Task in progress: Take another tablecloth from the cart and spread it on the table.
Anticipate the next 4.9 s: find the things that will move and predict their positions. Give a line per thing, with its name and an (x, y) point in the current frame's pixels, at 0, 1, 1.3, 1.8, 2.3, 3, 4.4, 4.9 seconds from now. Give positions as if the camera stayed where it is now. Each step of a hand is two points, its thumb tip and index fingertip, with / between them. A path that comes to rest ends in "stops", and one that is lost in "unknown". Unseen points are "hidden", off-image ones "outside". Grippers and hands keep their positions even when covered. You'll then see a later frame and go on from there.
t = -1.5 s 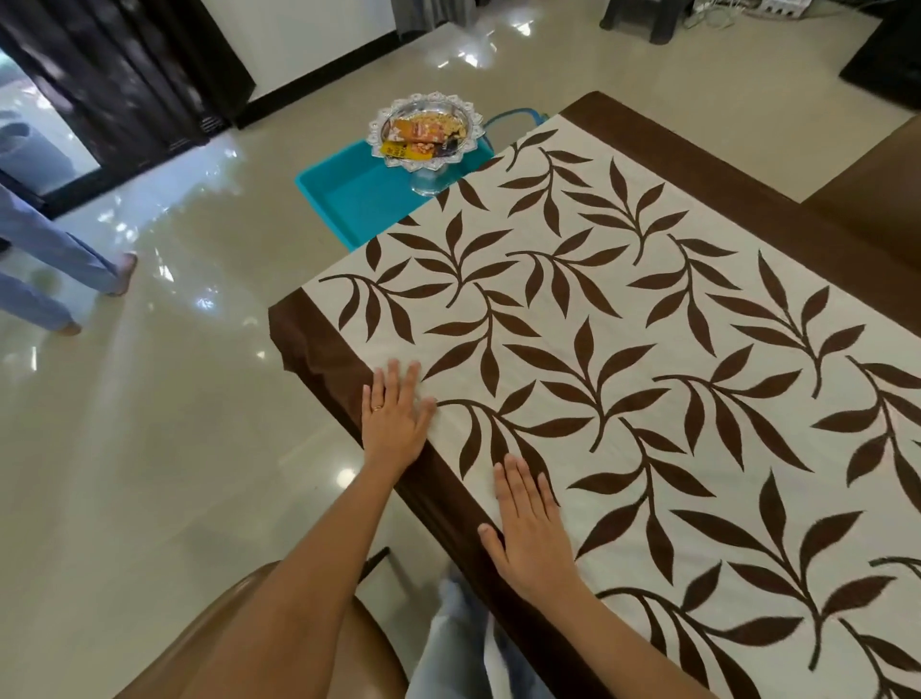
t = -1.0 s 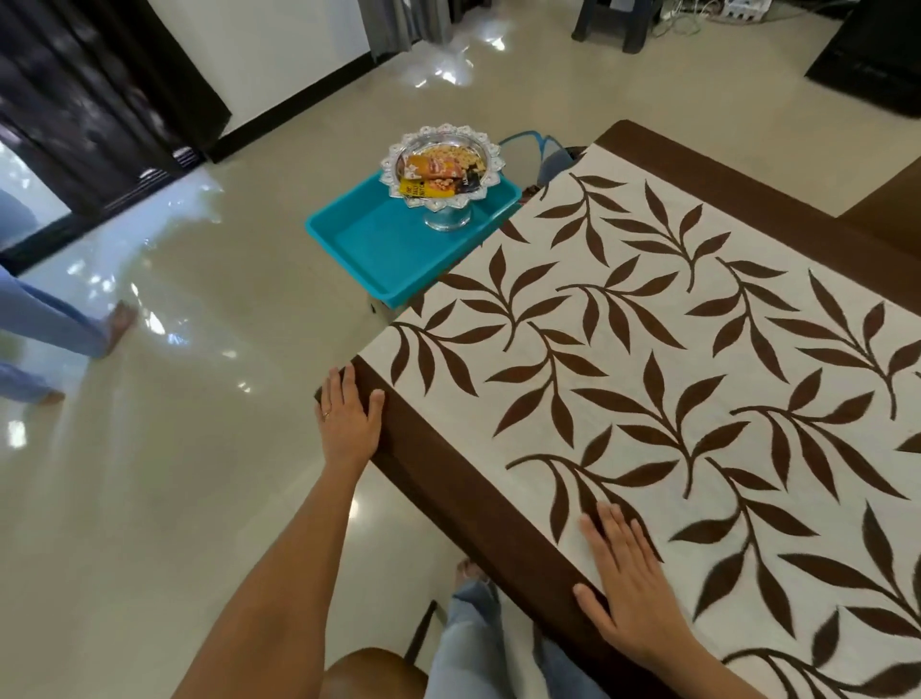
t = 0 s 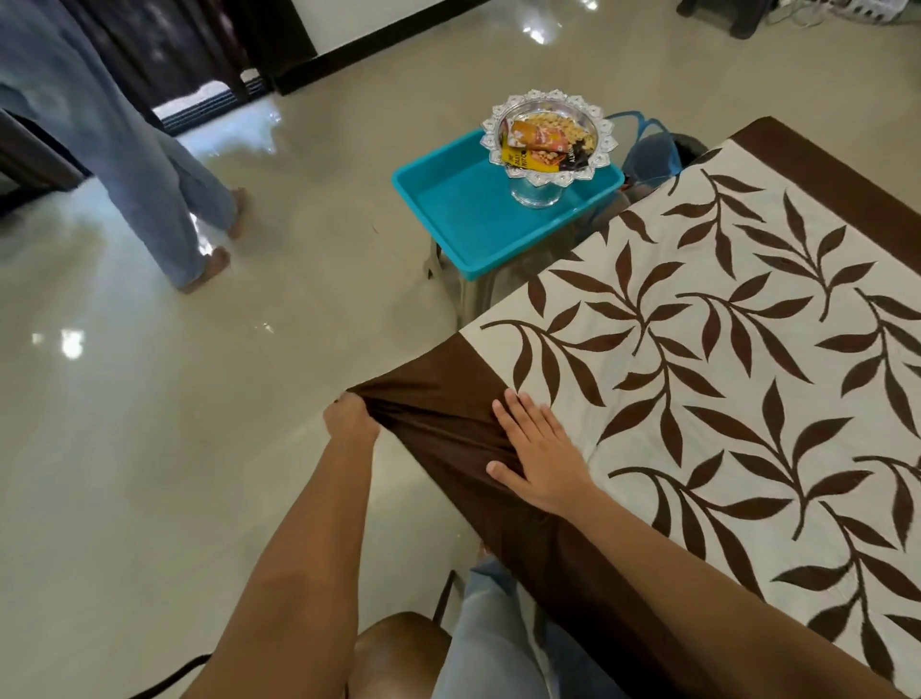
brown and white leaf-patterned tablecloth: (777, 461) (885, 516) stops
left hand: (360, 401)/(363, 394) (531, 338)/(509, 302) (561, 324)/(541, 285) (646, 291)/(633, 252) (710, 278)/(696, 236) (693, 374)/(677, 326) outside outside
right hand: (488, 458)/(497, 401) (623, 419)/(653, 381) (702, 404)/(753, 380) (791, 386)/(832, 374) (774, 376)/(823, 359) (670, 467)/(716, 434) outside outside

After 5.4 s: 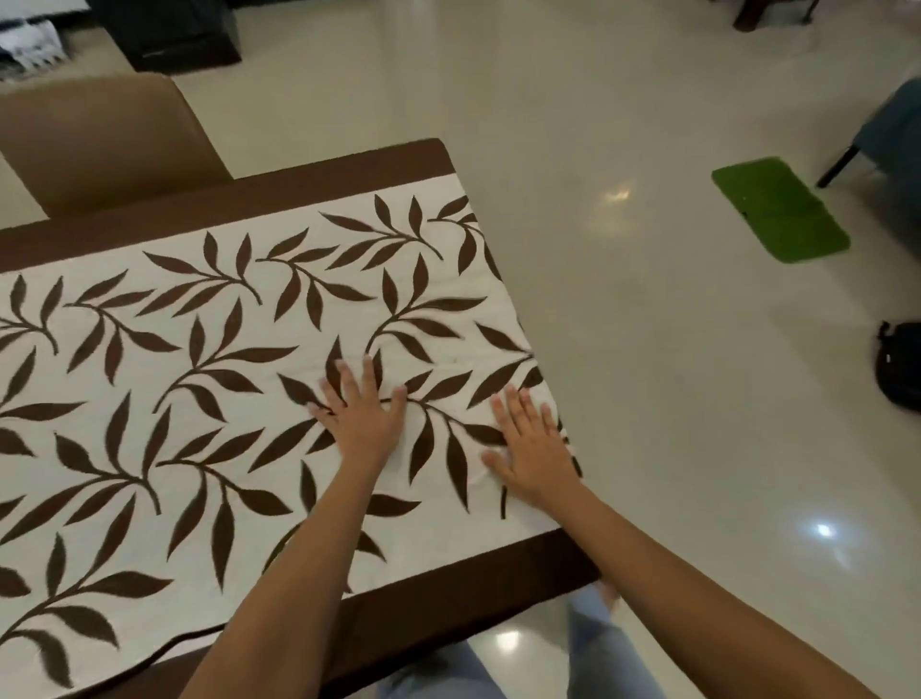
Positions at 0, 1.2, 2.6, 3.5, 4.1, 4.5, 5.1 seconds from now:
left hand: (400, 385)/(364, 357) (454, 356)/(412, 358) (367, 159)/(345, 179) (267, 158)/(257, 185) (200, 173)/(204, 208) (120, 229)/(115, 254) (35, 239)/(42, 258)
right hand: (484, 443)/(498, 390) (501, 314)/(464, 282) (414, 145)/(372, 145) (262, 130)/(240, 145) (157, 198)/(127, 225) (47, 244)/outside outside

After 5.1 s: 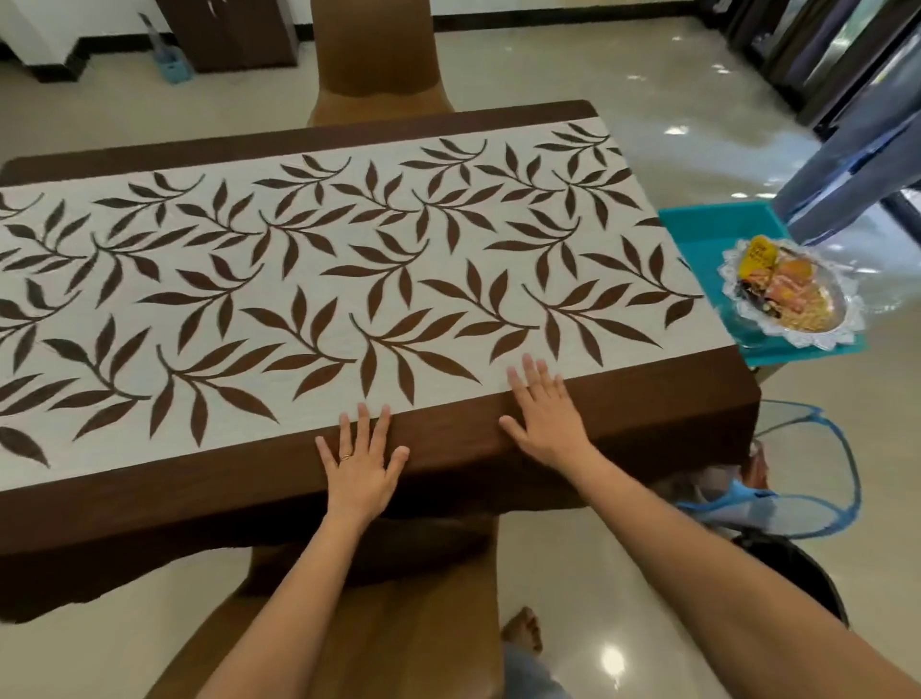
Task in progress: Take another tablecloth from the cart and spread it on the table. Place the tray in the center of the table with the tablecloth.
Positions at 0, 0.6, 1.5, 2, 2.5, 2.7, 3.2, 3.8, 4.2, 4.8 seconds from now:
ornate silver tray: (792, 293) (792, 293) (792, 293) (792, 293) (797, 289) (784, 300) (806, 279) (724, 141) (522, 174) (289, 209)
left hand: (398, 444)/(374, 404) (479, 414)/(451, 377) (591, 369)/(553, 345) (728, 280)/(706, 262) (776, 280)/(748, 253) (748, 289)/(715, 271) (755, 265)/(733, 257) (654, 145)/(632, 158) (440, 197)/(436, 215) (197, 268)/(177, 263)
right hand: (509, 415)/(524, 365) (630, 383)/(655, 345) (696, 346)/(711, 310) (788, 314)/(811, 302) (850, 312)/(884, 310) (837, 322)/(860, 331) (853, 313)/(880, 309) (770, 158)/(795, 138) (569, 173)/(585, 153) (361, 202)/(383, 174)

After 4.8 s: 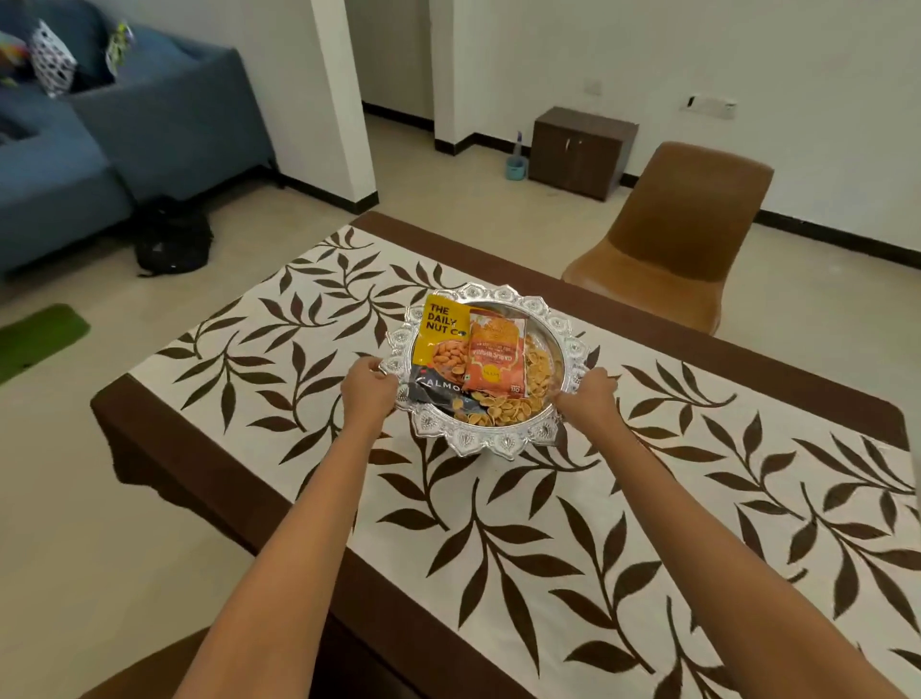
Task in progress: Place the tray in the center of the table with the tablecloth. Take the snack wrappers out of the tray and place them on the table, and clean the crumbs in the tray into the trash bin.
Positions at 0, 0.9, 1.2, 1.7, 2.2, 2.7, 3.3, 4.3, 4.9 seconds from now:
yellow almond packet: (442, 350) (434, 333) (433, 338) (445, 293) (433, 304) (642, 392) (632, 477) (618, 463) (618, 463)
orange snack packet: (497, 355) (475, 340) (466, 349) (485, 316) (520, 324) (717, 447) (696, 523) (691, 497) (691, 497)
large handful of snack crumbs: (518, 404) (518, 404) (518, 404) (518, 404) (518, 404) (518, 404) (518, 404) (473, 378) (469, 363)
left hand: (390, 377)/(382, 362) (423, 357)/(396, 342) (416, 363)/(384, 342) (412, 301)/(414, 301) (417, 319)/(414, 323) (609, 412)/(609, 408) (619, 444)/(606, 431) (455, 390)/(463, 390) (463, 357)/(457, 366)
right hand: (548, 394)/(587, 378) (476, 354)/(505, 337) (486, 350)/(486, 340) (515, 326)/(514, 319) (545, 330)/(553, 322) (715, 459)/(718, 447) (707, 463)/(732, 450) (478, 398)/(480, 381) (473, 364)/(472, 379)

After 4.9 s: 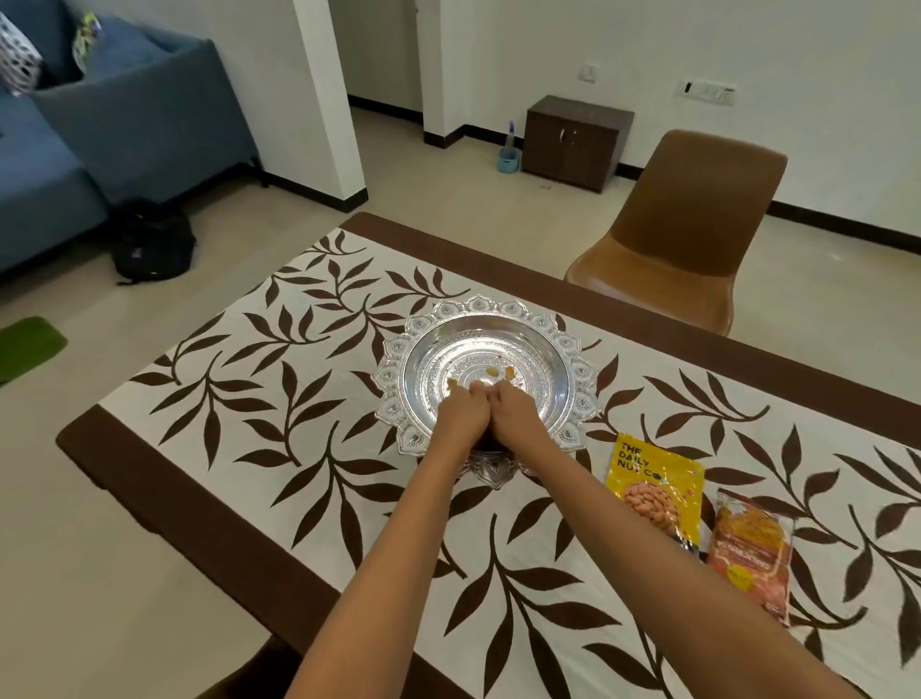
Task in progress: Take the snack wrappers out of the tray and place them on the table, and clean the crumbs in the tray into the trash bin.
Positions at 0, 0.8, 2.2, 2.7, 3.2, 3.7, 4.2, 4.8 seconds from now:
large handful of snack crumbs: (486, 392) (454, 390) (519, 396) (801, 579) outside outside outside outside
left hand: (478, 383)/(469, 390) (443, 362)/(445, 365) (499, 368)/(526, 360) (817, 556)/(863, 577) outside outside outside outside
right hand: (488, 389)/(488, 407) (482, 371)/(490, 372) (536, 379)/(521, 371) (875, 592)/(866, 590) outside outside outside outside

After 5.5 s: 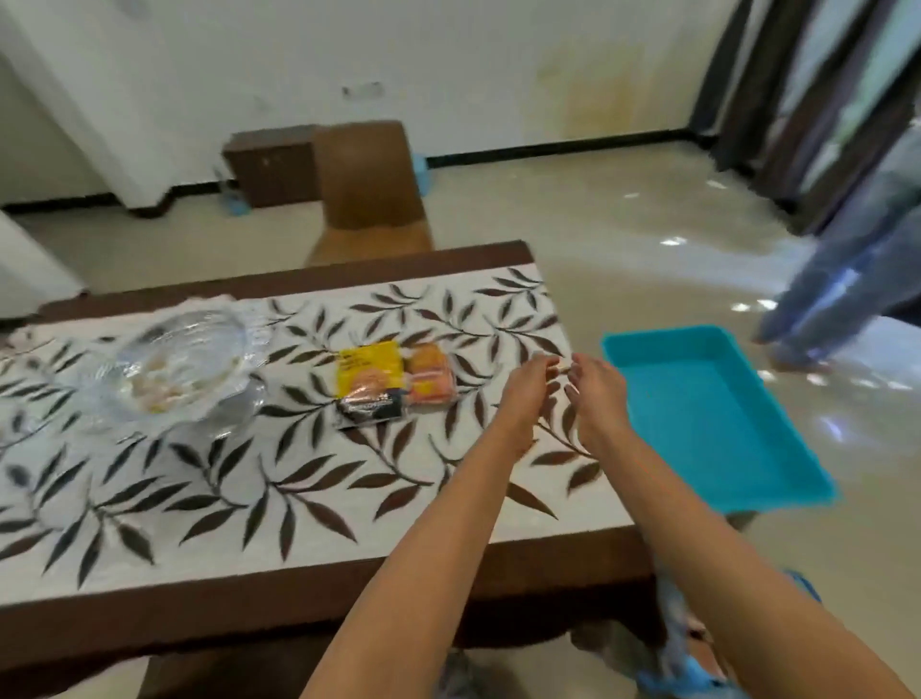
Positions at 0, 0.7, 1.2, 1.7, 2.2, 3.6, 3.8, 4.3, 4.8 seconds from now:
small handful of snack crumbs: (161, 385) (161, 385) (103, 386) (13, 353) (13, 353) (42, 352) (6, 321) (11, 329) outside
left hand: (531, 355)/(554, 361) (113, 400)/(121, 387) (129, 385)/(119, 355) (87, 391)/(93, 375) (84, 404)/(93, 380) (88, 368)/(104, 356) (105, 364)/(130, 351) (125, 359)/(125, 352) (73, 378)/(90, 356)
right hand: (562, 360)/(557, 362) (196, 352)/(190, 345) (169, 396)/(168, 389) (111, 370)/(98, 376) (145, 358)/(142, 363) (135, 404)/(165, 408) (118, 360)/(135, 375) (100, 354)/(120, 372) (194, 397)/(190, 379)

